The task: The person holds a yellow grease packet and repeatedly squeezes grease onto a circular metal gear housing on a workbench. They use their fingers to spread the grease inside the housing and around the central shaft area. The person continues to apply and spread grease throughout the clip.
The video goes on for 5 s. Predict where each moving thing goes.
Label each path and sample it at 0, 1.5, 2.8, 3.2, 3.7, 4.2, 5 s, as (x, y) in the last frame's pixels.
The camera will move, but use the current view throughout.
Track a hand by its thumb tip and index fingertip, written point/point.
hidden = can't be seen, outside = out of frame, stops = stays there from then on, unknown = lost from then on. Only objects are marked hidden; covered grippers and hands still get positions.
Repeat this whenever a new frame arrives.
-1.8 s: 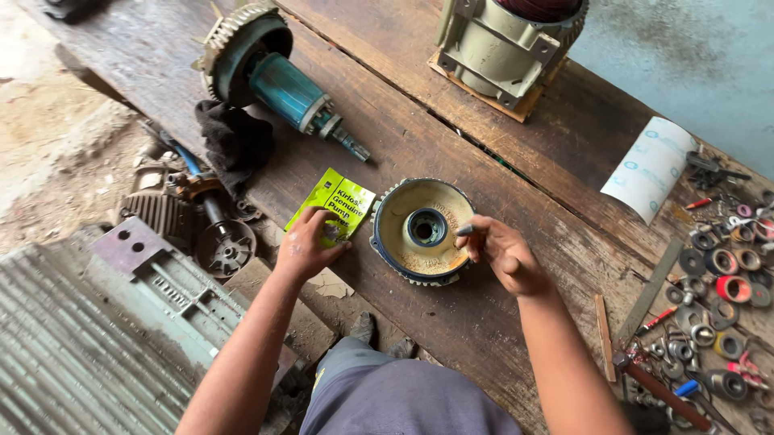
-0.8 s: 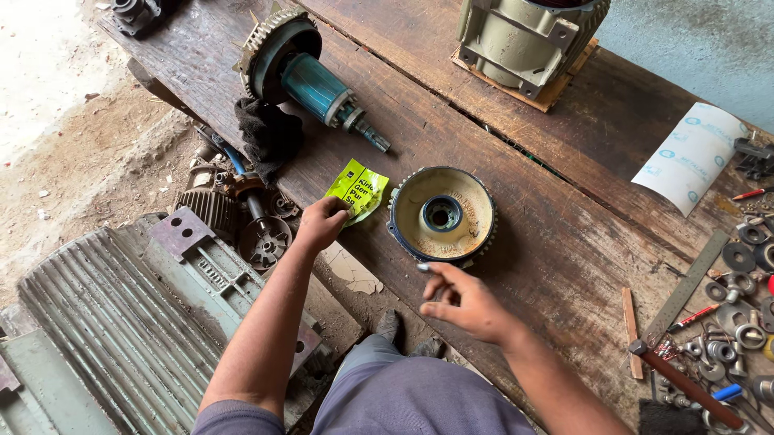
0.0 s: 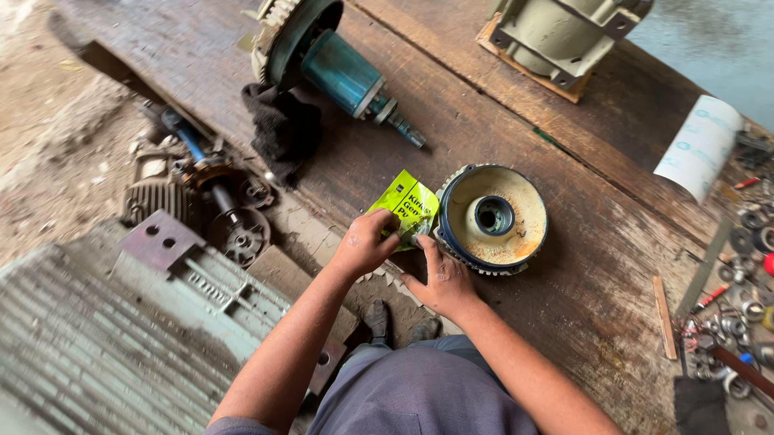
right hand: (396, 274)/(415, 226) (393, 269)/(399, 249) (426, 288)/(421, 250) (486, 297)/(478, 258) (522, 269)/(518, 216) (523, 262)/(487, 212) (514, 258)/(477, 221)

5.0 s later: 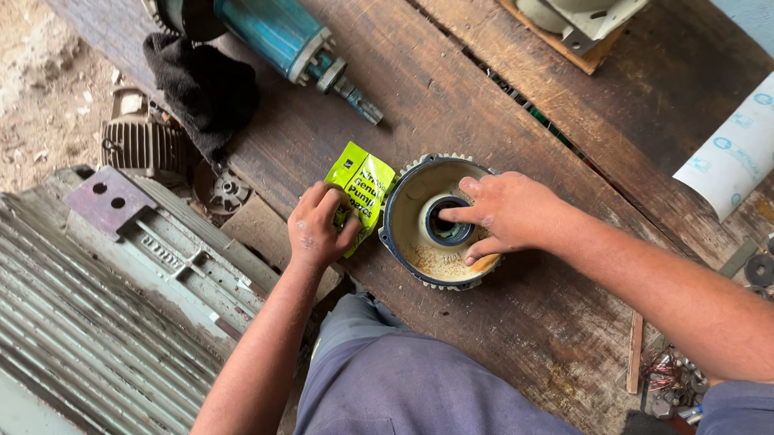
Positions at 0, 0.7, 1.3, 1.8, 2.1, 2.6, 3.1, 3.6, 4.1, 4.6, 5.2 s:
left hand: (354, 212)/(343, 205) (354, 215)/(343, 204) (354, 215)/(343, 206) (357, 218)/(346, 207) (362, 220)/(350, 209) (366, 223)/(353, 210) (366, 223)/(354, 210) (366, 223)/(354, 210) (368, 225)/(355, 210) (369, 225)/(357, 209) (376, 234)/(359, 214)
right hand: (471, 266)/(438, 216) (467, 261)/(448, 212) (454, 263)/(457, 212) (454, 268)/(459, 214) (460, 273)/(467, 224) (451, 265)/(464, 215) (454, 263)/(469, 218) (450, 268)/(473, 224) (430, 256)/(475, 227) (490, 217)/(492, 226) (612, 240)/(522, 233)

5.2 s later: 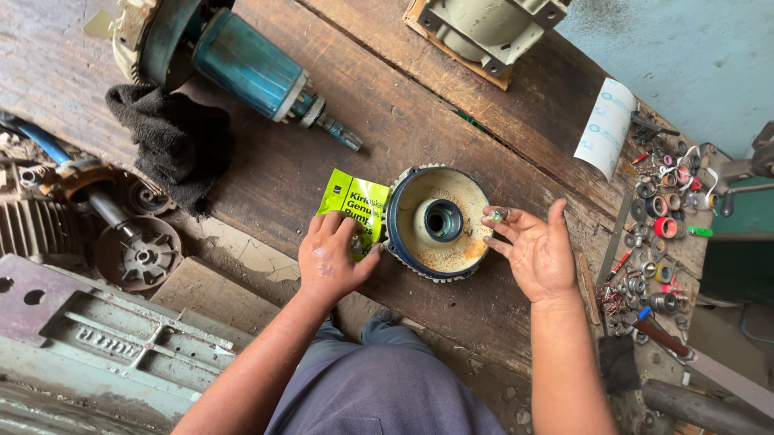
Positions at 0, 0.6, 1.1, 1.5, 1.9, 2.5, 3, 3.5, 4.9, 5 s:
yellow-green grease packet: (351, 213) (343, 215) (344, 216) (348, 227) (350, 231) (342, 232) (351, 233) stops
left hand: (376, 247)/(356, 233) (371, 252)/(362, 235) (371, 251)/(361, 241) (351, 247)/(347, 239) (348, 249)/(345, 244) (326, 243)/(322, 238) (334, 244)/(329, 241) stops
right hand: (567, 202)/(500, 215) (561, 215)/(488, 220) (551, 219)/(479, 222) (498, 250)/(422, 245) (389, 311)/(379, 241) (358, 336)/(365, 262) (369, 322)/(366, 259) (391, 263)/(354, 258) (348, 313)/(366, 271) (356, 312)/(369, 276)

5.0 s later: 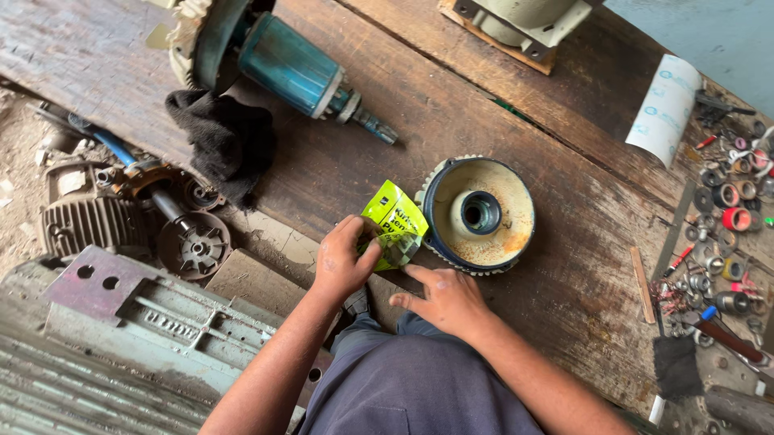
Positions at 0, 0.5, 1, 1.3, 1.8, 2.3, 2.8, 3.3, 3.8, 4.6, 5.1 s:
left hand: (375, 241)/(372, 233) (379, 245)/(375, 239) (380, 244)/(374, 238) (381, 245)/(374, 238) (385, 248)/(375, 239) (379, 245)/(374, 237) (378, 248)/(374, 238) (379, 257)/(372, 246) (381, 257)/(374, 245) (375, 252)/(371, 245) (373, 229)/(368, 226)
right hand: (394, 303)/(406, 268) (498, 268)/(491, 203) (506, 256)/(485, 203) (494, 260)/(493, 206) (486, 225)/(492, 217) (537, 256)/(445, 250) (423, 295)/(406, 254) (405, 302)/(409, 262) (396, 316)/(414, 254) (481, 266)/(487, 204) (465, 268)/(473, 204)

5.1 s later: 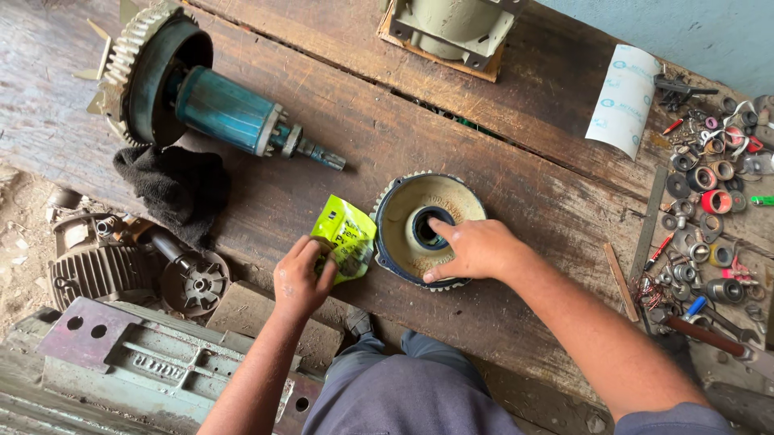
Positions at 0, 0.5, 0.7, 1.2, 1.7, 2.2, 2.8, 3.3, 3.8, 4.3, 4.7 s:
yellow-green grease packet: (342, 239) (338, 218) (337, 218) (335, 217) (334, 218) (335, 218) (339, 215) (340, 232) stops
left hand: (332, 255)/(327, 253) (332, 231)/(327, 229) (333, 234)/(328, 231) (331, 235)/(327, 234) (331, 238)/(326, 237) (331, 239)/(327, 238) (334, 230)/(330, 229) (331, 252)/(327, 245) (336, 260)/(327, 250) stops
right hand: (428, 284)/(434, 218) (432, 287)/(427, 226) (435, 288)/(424, 231) (469, 282)/(421, 241) (485, 269)/(426, 246) (475, 250)/(436, 230) (463, 211)/(401, 213) (388, 277)/(363, 267) (365, 314)/(367, 272) (355, 331)/(367, 271) (430, 283)/(440, 243)

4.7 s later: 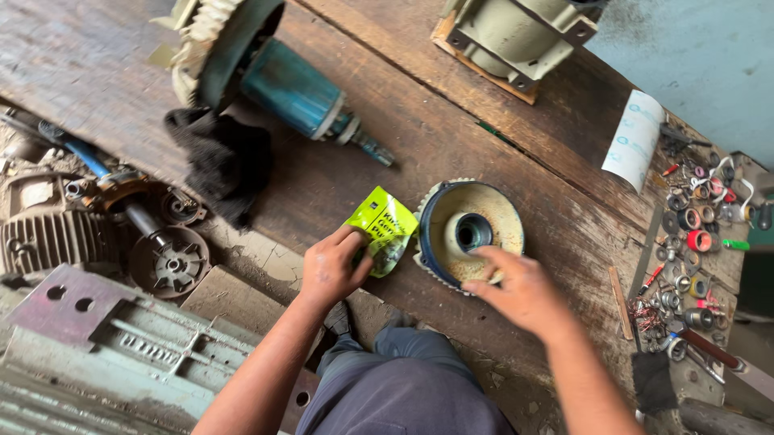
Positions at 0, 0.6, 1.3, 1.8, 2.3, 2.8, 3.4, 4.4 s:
yellow-green grease packet: (381, 231) (370, 236) (370, 239) (366, 238) (373, 234) (373, 230) (379, 234) (379, 234)
left hand: (370, 255)/(362, 245) (359, 257)/(356, 251) (358, 260)/(355, 255) (355, 260)/(354, 255) (358, 253)/(356, 245) (368, 245)/(363, 240) stops
right hand: (462, 287)/(471, 249) (490, 293)/(476, 241) (459, 306)/(474, 261) (498, 250)/(457, 250) (553, 257)/(470, 240) (417, 269)/(384, 246) (356, 312)/(389, 242) (492, 279)/(490, 235)

